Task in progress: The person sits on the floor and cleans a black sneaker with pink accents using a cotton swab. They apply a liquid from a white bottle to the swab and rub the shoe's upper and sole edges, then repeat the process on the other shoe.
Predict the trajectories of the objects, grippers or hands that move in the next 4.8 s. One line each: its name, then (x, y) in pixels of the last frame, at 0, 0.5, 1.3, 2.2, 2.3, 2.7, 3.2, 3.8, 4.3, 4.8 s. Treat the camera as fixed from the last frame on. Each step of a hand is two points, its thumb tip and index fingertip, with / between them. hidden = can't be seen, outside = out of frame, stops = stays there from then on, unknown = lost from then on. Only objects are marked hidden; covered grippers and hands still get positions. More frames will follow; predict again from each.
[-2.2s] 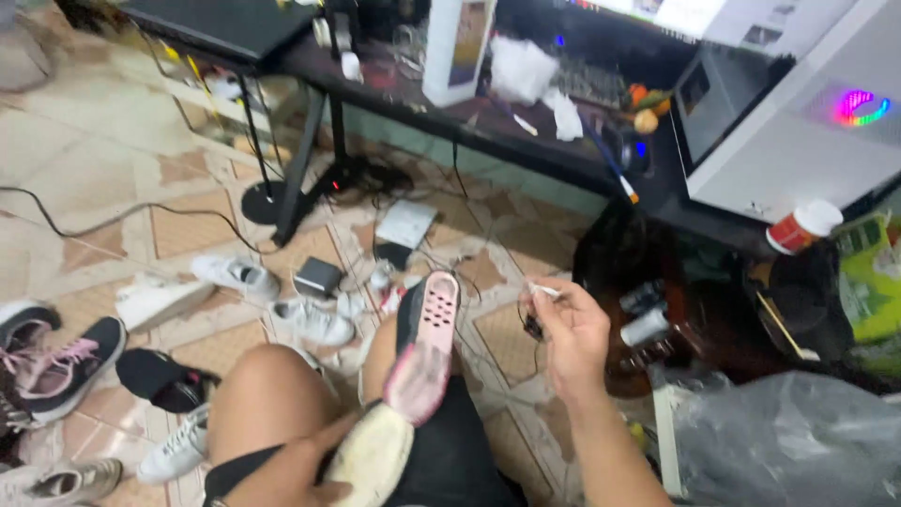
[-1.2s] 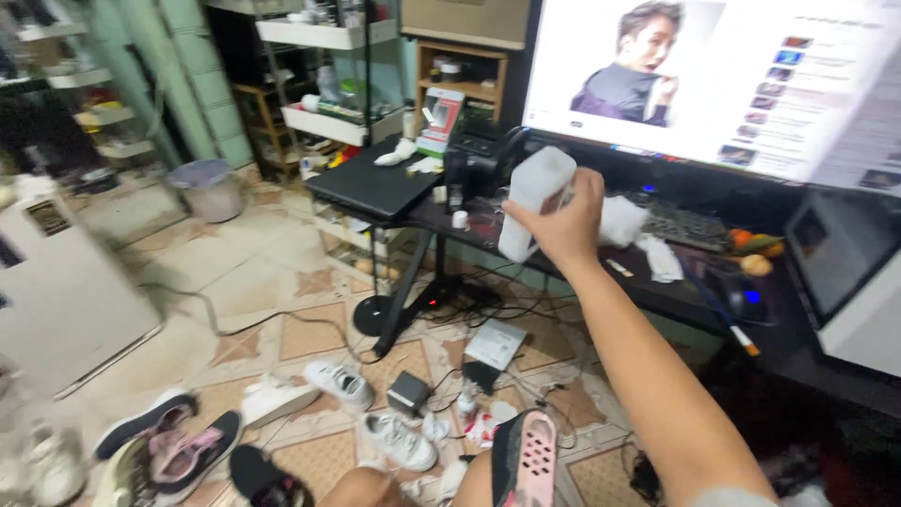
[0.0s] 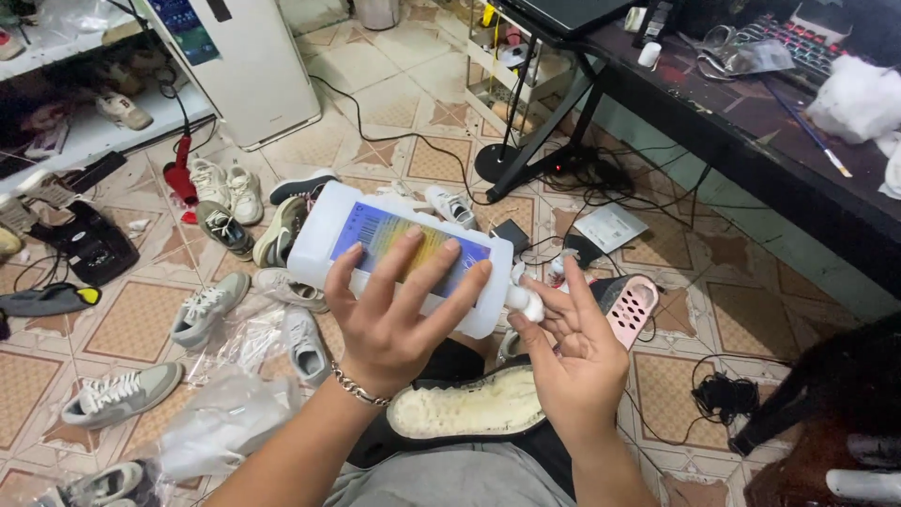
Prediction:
white plastic bottle: (401, 261) (400, 252) (318, 386) (351, 390) (351, 390) (351, 390) hidden hidden hidden hidden
black sneaker with pink accents and peeled sole: (617, 313) (617, 313) (617, 313) (617, 313) (617, 313) (612, 322) (597, 334) (584, 369) (582, 378) (579, 380)
small white cotton wad: (531, 304) (519, 309) (714, 401) (712, 346) (710, 327) (684, 345) (742, 399) (654, 388) (626, 371) (602, 378)
left hand: (469, 257)/(484, 266) (475, 260)/(484, 268) (331, 399)/(303, 381) (352, 296)/(342, 274) (458, 285)/(461, 268) (637, 291)/(622, 287) (632, 350)/(631, 347) (616, 369)/(614, 374) (614, 367)/(608, 380) (611, 368)/(603, 383)
right hand: (515, 322)/(569, 260) (504, 325)/(550, 264) (715, 396)/(712, 394) (698, 337)/(708, 331) (697, 320)/(708, 312) (674, 340)/(682, 330) (734, 394)/(755, 377) (649, 395)/(667, 375) (625, 378)/(624, 376) (610, 377)/(613, 386)

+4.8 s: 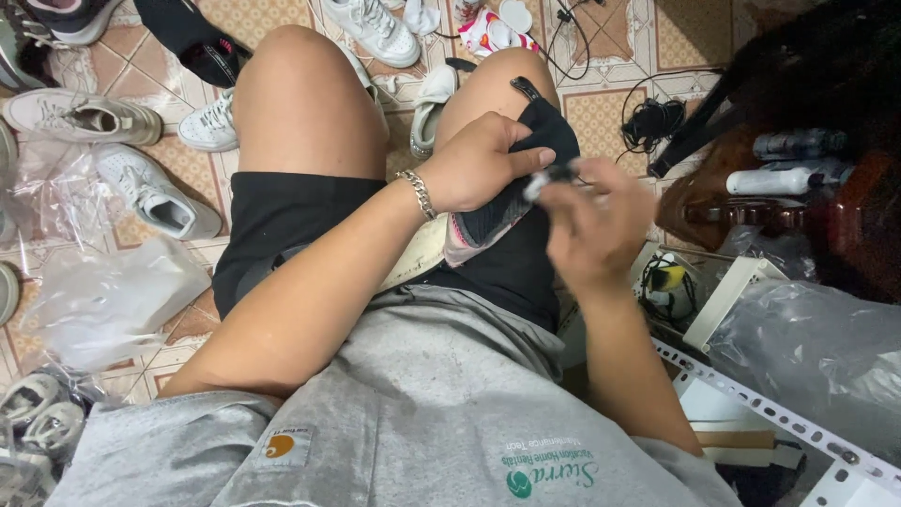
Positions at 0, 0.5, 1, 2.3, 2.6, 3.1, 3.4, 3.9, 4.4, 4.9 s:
small white cotton wad: (536, 184) (535, 182) (558, 167) (595, 202) (608, 188) (562, 163) (554, 164) (554, 165) (569, 155) (572, 158)
left hand: (544, 155)/(535, 173) (540, 157)/(523, 180) (538, 152)/(524, 178) (552, 171)/(528, 175) (541, 185)/(534, 174) (535, 185)/(529, 175) (540, 181)/(534, 172) (531, 178)/(525, 168) (534, 177)/(528, 167) (532, 151)/(526, 160)
right hand: (548, 184)/(551, 191) (536, 184)/(543, 194) (556, 175)/(562, 188) (600, 216)/(593, 214) (612, 202)/(611, 196) (569, 164)/(563, 169) (567, 162)/(560, 170) (556, 166)/(552, 169) (570, 159)/(562, 166) (576, 157)/(570, 160)

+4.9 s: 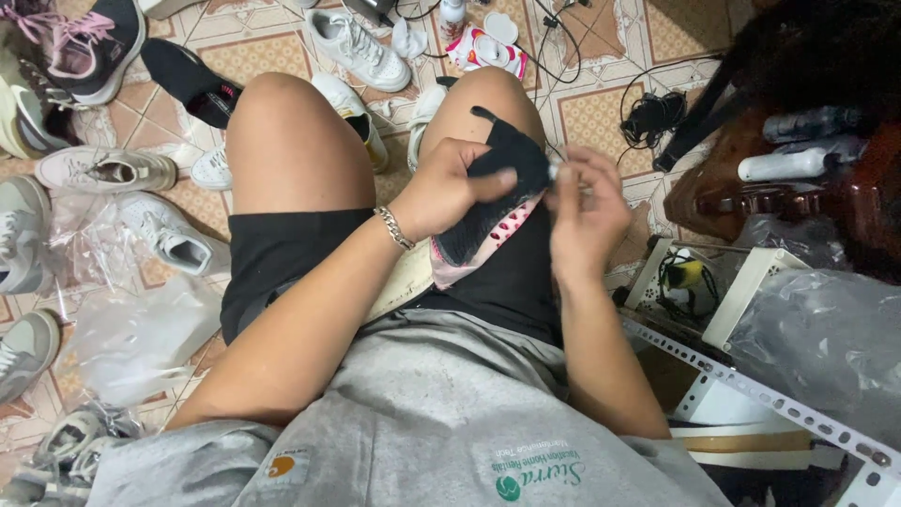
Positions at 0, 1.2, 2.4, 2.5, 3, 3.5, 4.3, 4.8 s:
black sneaker with pink accents and peeled sole: (487, 204) (360, 307) (447, 250) (445, 249) (418, 254) (398, 272) (389, 271) (383, 267)
small white cotton wad: (555, 170) (446, 209) (465, 278) (437, 301) (426, 309) (424, 294) (409, 304) (402, 299)
left hand: (514, 167)/(510, 176) (373, 387)/(352, 359) (422, 175)/(426, 210) (423, 176)/(426, 211) (382, 195)/(393, 234) (342, 219)/(353, 260) (327, 227)/(344, 271) (297, 235)/(318, 259)
right hand: (559, 169)/(553, 172) (470, 221)/(462, 211) (460, 278)/(464, 285) (446, 289)/(455, 297) (431, 299)/(433, 299) (428, 289)/(425, 292) (410, 298)/(409, 303) (415, 284)/(414, 292)

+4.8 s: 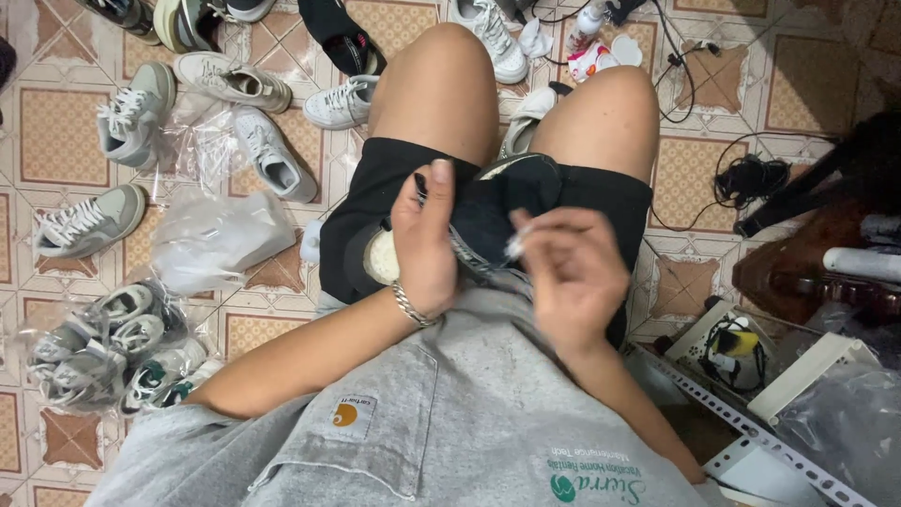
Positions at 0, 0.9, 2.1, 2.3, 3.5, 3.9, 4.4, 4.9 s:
black sneaker with pink accents and peeled sole: (493, 218) (493, 226) (489, 224) (489, 223) (484, 226) (455, 210) (475, 202) (475, 213)
small white cotton wad: (514, 246) (505, 253) (481, 289) (482, 285) (537, 221) (582, 202) (596, 196) hidden
left hand: (430, 164)/(437, 194) (485, 260)/(471, 272) (483, 265)/(469, 281) (481, 264)/(469, 280) (466, 259)/(450, 261) (412, 203)/(409, 166) (511, 252)/(490, 211) (516, 229)/(500, 232)
right hand: (530, 236)/(528, 243) (510, 251)/(510, 256) (487, 273)/(494, 281) (488, 277)/(493, 278) (545, 219)/(551, 226) (598, 202)/(592, 202) (596, 199)/(603, 196) (597, 214)/(608, 205)

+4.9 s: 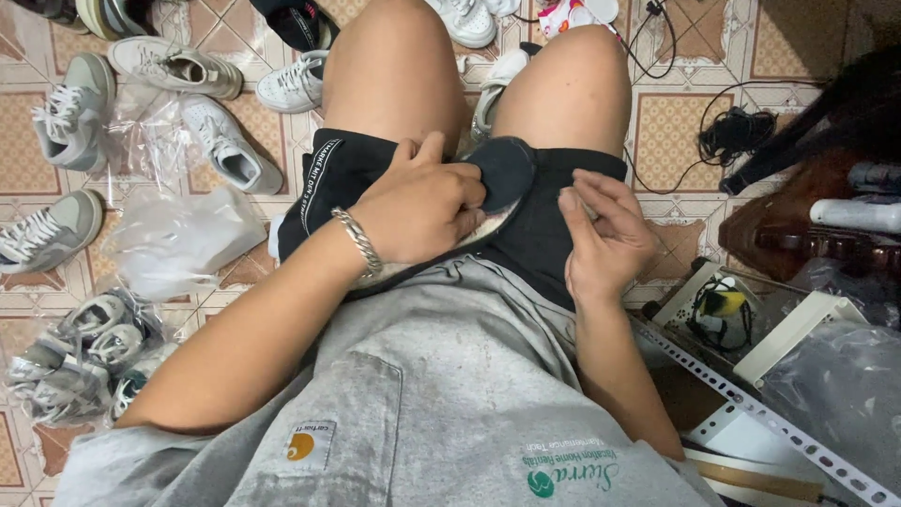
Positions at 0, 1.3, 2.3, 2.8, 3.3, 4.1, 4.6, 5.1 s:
black sneaker with pink accents and peeled sole: (436, 204) (437, 229) (433, 229) (433, 227) (433, 225) (438, 227) (431, 231) (425, 229)
small white cotton wad: hidden (540, 202) (502, 216) (500, 222) (588, 206) (554, 210) (495, 232) (503, 222)
left hand: (482, 218)/(467, 221) (483, 220)/(513, 202) (489, 227)/(520, 210) (485, 227)/(518, 213) (485, 230)/(517, 209) (481, 236)/(516, 216) stops
right hand: (569, 194)/(580, 184) (547, 198)/(548, 199) (518, 208)/(517, 210) (515, 214)/(513, 216) (595, 208)/(590, 213) (569, 211)/(567, 210) (502, 228)/(504, 227) (507, 220)/(512, 222)

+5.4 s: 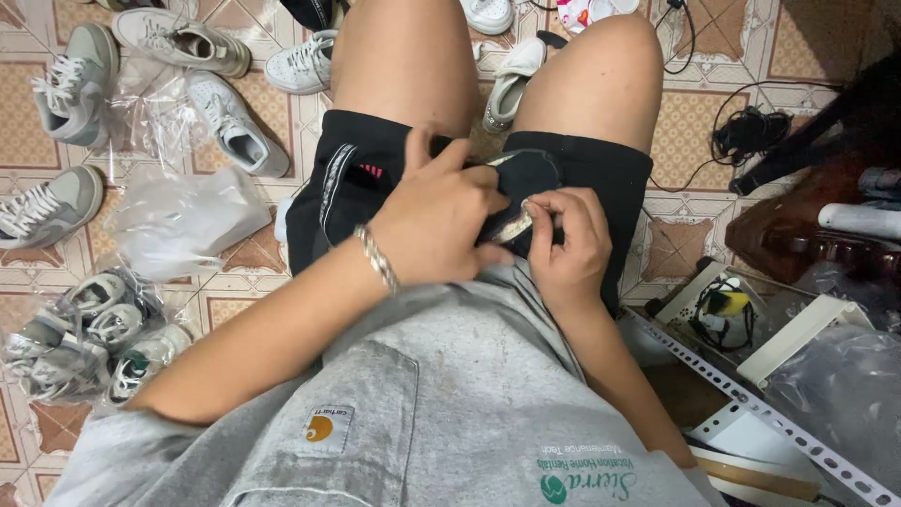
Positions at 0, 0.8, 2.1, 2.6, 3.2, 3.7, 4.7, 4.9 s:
black sneaker with pink accents and peeled sole: (443, 204) (441, 204) (442, 204) (438, 206) (465, 196) (446, 216) (448, 203) (444, 218)
small white cotton wad: (528, 206) (524, 199) (502, 205) (516, 202) (577, 189) (580, 188) (586, 180) (565, 204)
left hand: (504, 263)/(502, 211) (498, 217)/(504, 210) (495, 215)/(502, 213) (493, 214)/(499, 209) (456, 264)/(461, 193) (372, 300)/(370, 297) (389, 232)/(394, 237) (393, 262)/(398, 267)
right hand: (530, 199)/(534, 202) (526, 197)/(536, 188) (512, 198)/(534, 228) (515, 197)/(546, 237) (587, 193)/(617, 205) (591, 190)/(591, 169) (584, 180)/(602, 161) (565, 202)/(580, 193)

